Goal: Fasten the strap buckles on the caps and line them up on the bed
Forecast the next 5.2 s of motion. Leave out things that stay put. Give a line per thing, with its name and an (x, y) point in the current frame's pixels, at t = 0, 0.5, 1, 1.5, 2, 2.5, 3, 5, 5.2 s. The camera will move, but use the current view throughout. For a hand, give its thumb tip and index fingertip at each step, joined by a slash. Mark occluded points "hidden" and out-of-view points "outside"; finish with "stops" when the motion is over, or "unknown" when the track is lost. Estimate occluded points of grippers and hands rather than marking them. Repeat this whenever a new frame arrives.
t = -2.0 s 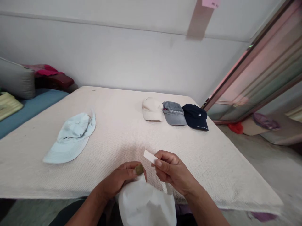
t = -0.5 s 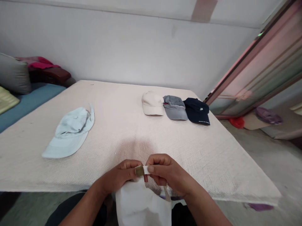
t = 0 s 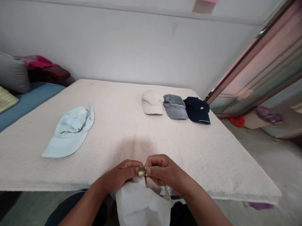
white cap with CK logo: (143, 203) (144, 202) (143, 199) (144, 201) (144, 200) (145, 202) (144, 204) (132, 152) (147, 138)
left hand: (144, 170)/(141, 180) (145, 172)/(147, 177) (141, 169)/(141, 170) (147, 178)/(144, 178) (144, 172)/(145, 170) (147, 177)/(142, 177) (148, 180)/(143, 180) unknown
right hand: (145, 171)/(150, 176) (145, 164)/(142, 163) (152, 166)/(153, 168) (145, 173)/(146, 169) (149, 166)/(150, 168) (148, 169)/(152, 173) (145, 174)/(143, 166) (169, 173)/(159, 159) (187, 149)/(182, 145)

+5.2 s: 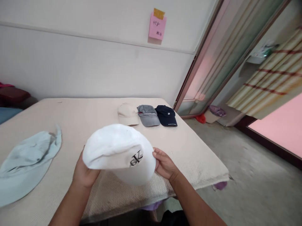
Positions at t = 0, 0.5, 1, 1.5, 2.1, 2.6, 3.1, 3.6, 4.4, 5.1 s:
white cap with CK logo: (121, 152) (172, 144) (176, 147) stops
pale blue cap with polo logo: (26, 164) (26, 164) (26, 164) (26, 164) (41, 160) (54, 156) (96, 190) (88, 211) (96, 211) (98, 217)
left hand: (89, 147)/(96, 137) (119, 154)/(125, 150) (116, 159)/(120, 154) (54, 173)/(50, 171) unknown
right hand: (154, 154)/(150, 152) (194, 151)/(191, 151) (202, 149)/(202, 147) (123, 167)/(120, 166) (92, 185)/(86, 188) (104, 154)/(96, 161) (127, 162)/(117, 159) (126, 175)/(120, 171) (130, 172)/(127, 167) (141, 148)/(135, 148)

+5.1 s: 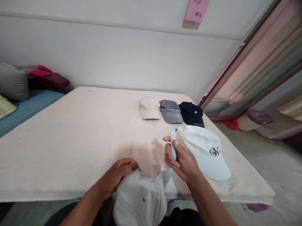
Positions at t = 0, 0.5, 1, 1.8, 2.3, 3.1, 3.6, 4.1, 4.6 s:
pale blue cap with polo logo: (141, 198) (138, 205) (136, 206) (136, 210) (136, 210) (136, 209) stops
left hand: (136, 166)/(139, 169) (137, 171)/(138, 177) (137, 172)/(137, 179) (140, 181)/(140, 189) (140, 183)/(141, 191) (142, 179)/(139, 190) (141, 180)/(136, 186) (140, 177)/(140, 182) (140, 179)/(146, 177)
right hand: (172, 141)/(164, 140) (144, 172)/(142, 178) (144, 177)/(142, 184) (145, 185)/(147, 192) (144, 183)/(149, 189) (145, 184)/(148, 187) (144, 183)/(147, 186) (143, 178)/(143, 176) (143, 178)/(137, 173)

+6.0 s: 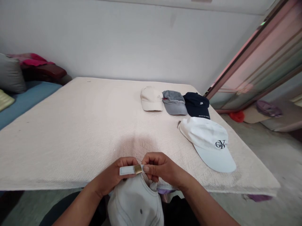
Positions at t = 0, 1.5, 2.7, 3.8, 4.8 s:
pale blue cap with polo logo: (136, 202) (136, 203) (134, 202) (140, 169) (161, 138)
left hand: (141, 173)/(138, 172) (138, 168)/(136, 172) (139, 172)/(132, 178) (124, 136)/(130, 136) (152, 129)/(152, 126)
right hand: (142, 169)/(144, 169) (142, 170)/(142, 167) (140, 170)/(143, 169) (161, 150)/(155, 147) (174, 131)/(173, 123)

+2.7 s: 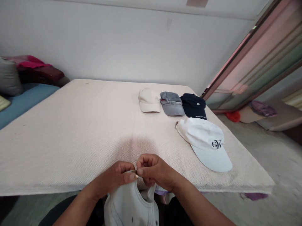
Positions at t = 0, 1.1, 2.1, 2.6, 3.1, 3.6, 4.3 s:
pale blue cap with polo logo: (131, 203) (138, 170) (158, 139) (160, 137) (155, 139) stops
left hand: (137, 173)/(130, 179) (122, 137)/(128, 138) (150, 130)/(150, 127) (149, 131)/(145, 127) (138, 144)/(130, 135) unknown
right hand: (137, 171)/(141, 170) (158, 151)/(152, 147) (171, 132)/(171, 124) (172, 132)/(171, 127) (174, 133)/(177, 123) unknown

